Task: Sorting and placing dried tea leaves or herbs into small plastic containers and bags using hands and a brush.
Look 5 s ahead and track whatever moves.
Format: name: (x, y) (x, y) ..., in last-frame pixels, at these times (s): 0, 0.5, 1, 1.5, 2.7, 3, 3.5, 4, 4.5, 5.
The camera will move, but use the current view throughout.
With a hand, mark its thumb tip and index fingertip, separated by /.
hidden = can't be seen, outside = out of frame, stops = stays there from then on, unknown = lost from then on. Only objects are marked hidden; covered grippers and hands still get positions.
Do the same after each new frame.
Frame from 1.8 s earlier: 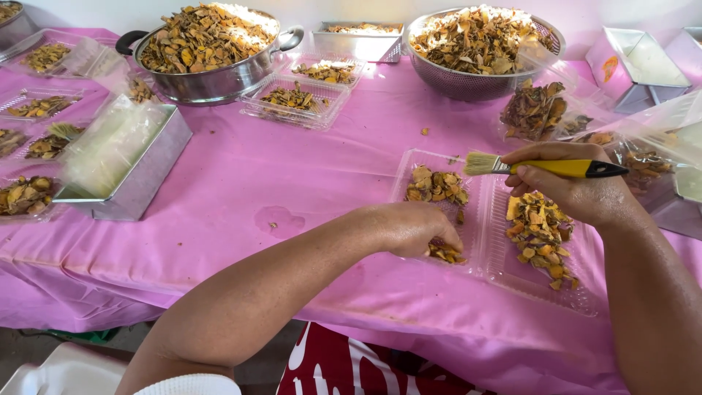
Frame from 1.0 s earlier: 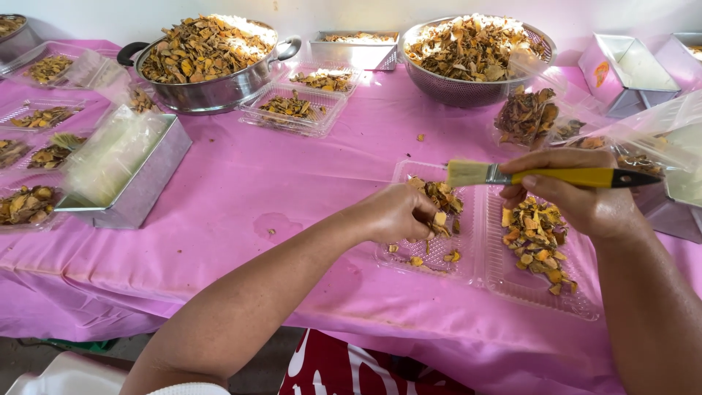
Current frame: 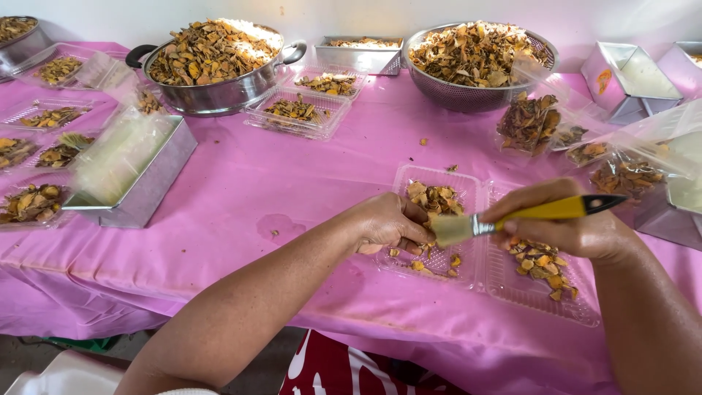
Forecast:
yellow-handled paintbrush: (526, 216) (532, 225) (544, 206) (559, 187) (516, 201) stops
left hand: (434, 242)/(436, 234) (437, 241)/(437, 230) (438, 233)/(439, 224) (441, 188)/(439, 177) (429, 259)/(438, 271) (436, 241)/(448, 249) (439, 236)/(448, 249) (404, 238)/(447, 256) (394, 253)/(409, 269) (425, 253)/(439, 264)
right hand: (505, 232)/(484, 217) (510, 241)/(488, 237) (522, 217)/(498, 204) (535, 197)/(515, 187) (497, 208)/(484, 203) stops

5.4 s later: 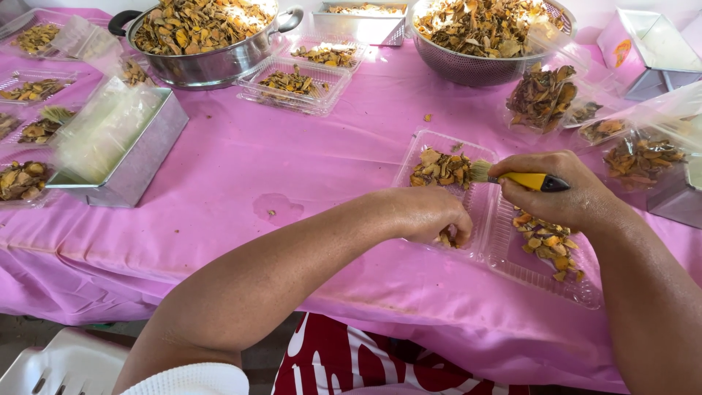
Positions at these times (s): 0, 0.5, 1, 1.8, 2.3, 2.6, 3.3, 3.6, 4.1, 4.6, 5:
yellow-handled paintbrush: (519, 178) (518, 180) (517, 180) (518, 180) (540, 168) (562, 159) (550, 169) (564, 154) (564, 154) (555, 158) (554, 160)
left hand: (431, 230)/(460, 249) (436, 243)/(453, 255) (425, 236)/(431, 240) (436, 237)/(457, 258) (439, 238)/(457, 244) (437, 180)/(444, 168) (438, 164)/(441, 154) (435, 154)/(444, 146) (431, 169)/(447, 172) (416, 238)/(453, 242) (412, 240)/(420, 247)
right hand: (505, 185)/(492, 177) (504, 185)/(491, 179) (504, 186)/(489, 178) (501, 188)/(488, 178) (512, 176)/(501, 161) (535, 162)/(517, 148) (523, 180)/(506, 167) (535, 157)/(520, 145) (535, 158)/(520, 144) (527, 161)/(514, 149) (525, 163)/(512, 151)

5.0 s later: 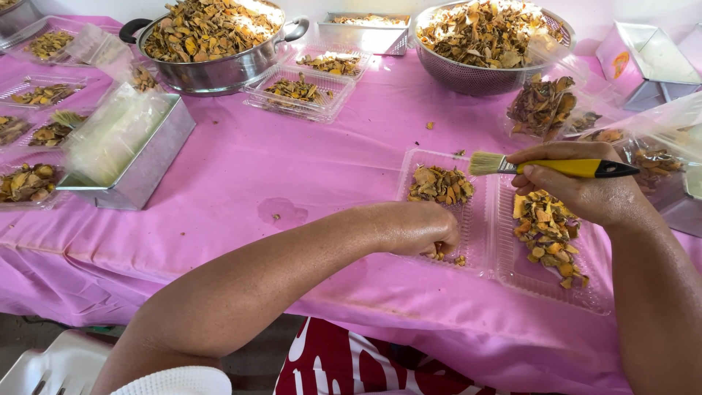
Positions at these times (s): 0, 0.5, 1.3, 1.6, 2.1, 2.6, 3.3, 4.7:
yellow-handled paintbrush: (554, 167) (551, 167) (548, 169) (549, 169) (544, 185) (558, 165) (561, 162) (581, 160)
left hand: (414, 244)/(423, 252) (429, 256)/(462, 259) (424, 252)/(425, 265) (430, 241)/(441, 247) (443, 182)/(447, 176) (450, 171)/(451, 164) (391, 233)/(407, 240) (457, 184)/(465, 177)
right hand: (525, 170)/(512, 158) (520, 172)/(510, 159) (519, 173)/(509, 160) (519, 173)/(510, 159) (519, 194)/(499, 180) (529, 167)/(516, 154) (531, 163)/(519, 152) (551, 161)/(535, 145)

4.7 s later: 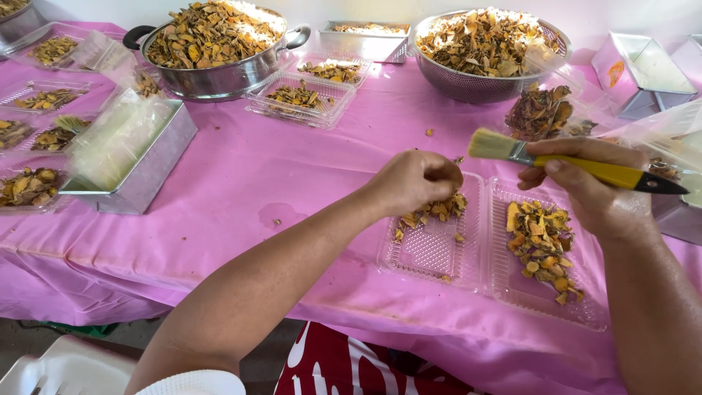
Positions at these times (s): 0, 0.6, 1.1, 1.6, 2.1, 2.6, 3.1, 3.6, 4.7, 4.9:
yellow-handled paintbrush: (577, 166) (567, 162) (623, 133) (607, 263) stops
small clear zip bag: hidden hidden hidden hidden outside outside outside (463, 147) (421, 208) (425, 208)
left hand: (456, 189)/(464, 182) (438, 176)/(451, 170) (419, 170)/(421, 172) (407, 178)/(402, 182) (404, 178)/(404, 179) (406, 173)/(408, 158) (412, 161)/(417, 141) (432, 194)/(451, 101) (396, 150)/(492, 142) (389, 139)/(481, 153)
right hand: (547, 167)/(532, 151) (542, 166)/(528, 154) (641, 185)/(645, 174) (663, 285)/(619, 262) outside outside outside (526, 179)/(526, 185) (450, 156)/(463, 156) (460, 160)/(453, 164)

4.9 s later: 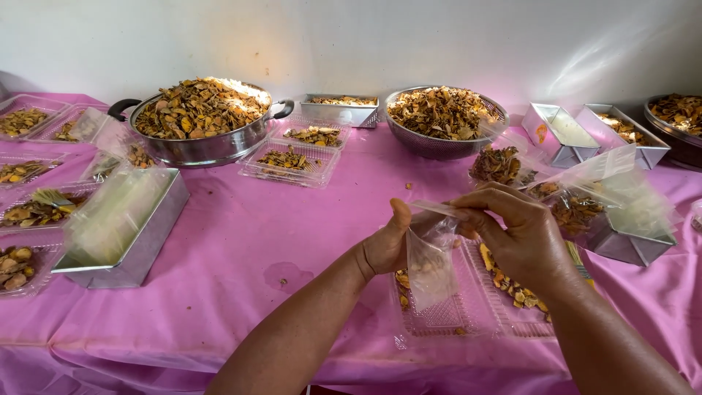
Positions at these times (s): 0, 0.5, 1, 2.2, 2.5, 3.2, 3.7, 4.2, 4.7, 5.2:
small clear zip bag: (432, 252) (428, 264) (427, 264) (450, 215) (440, 221) (403, 223) (394, 222) (412, 229) (422, 217) (390, 176)
pinch of dried herb slices: hidden hidden hidden hidden hidden hidden (434, 255) (446, 220) (435, 214) hidden
left hand: (396, 196)/(466, 203) (436, 215)/(481, 241) (439, 226)/(481, 245) (463, 267)/(456, 178) (442, 252)/(462, 182) (399, 243)/(413, 196) (388, 251)/(397, 197) (409, 251)/(417, 199) (431, 250)/(422, 184) (414, 177)/(401, 137)
right hand: (460, 211)/(455, 214) (474, 237)/(462, 228) (476, 231)/(461, 222) (445, 228)/(455, 223) (450, 237)/(448, 194) (440, 273)/(420, 246) (439, 263)/(426, 258) (438, 234)/(439, 212) (439, 220)/(434, 197) (458, 203)/(452, 197)

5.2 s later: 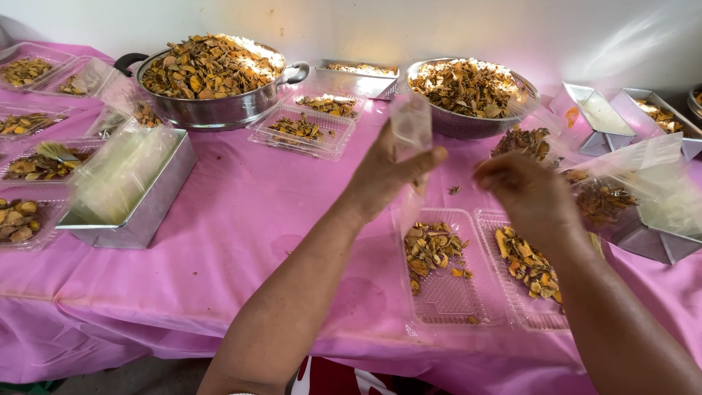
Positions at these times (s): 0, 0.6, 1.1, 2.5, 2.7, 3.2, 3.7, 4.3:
small clear zip bag: (412, 148) (422, 193) (426, 202) (430, 162) (425, 162) (409, 180) (418, 195) (435, 206)
pinch of dried herb slices: hidden (435, 239) (454, 199) (447, 202) (433, 201) hidden hidden hidden
pinch of dried herb slices: hidden hidden hidden hidden hidden (420, 243) (440, 230) (450, 194)
left hand: (442, 150)/(427, 107) (413, 223)/(426, 160) (419, 236)/(437, 171) (446, 179)/(445, 117) (442, 176)/(443, 115) (409, 213)/(416, 140) (418, 229)/(428, 156) (435, 244)/(443, 169)
right hand: (481, 184)/(476, 177) (441, 251)/(432, 242) (455, 217)/(453, 185) (418, 230)/(430, 144) (428, 249)/(446, 140) (432, 269)/(407, 245) (459, 242)/(446, 228) (454, 202)/(449, 189)

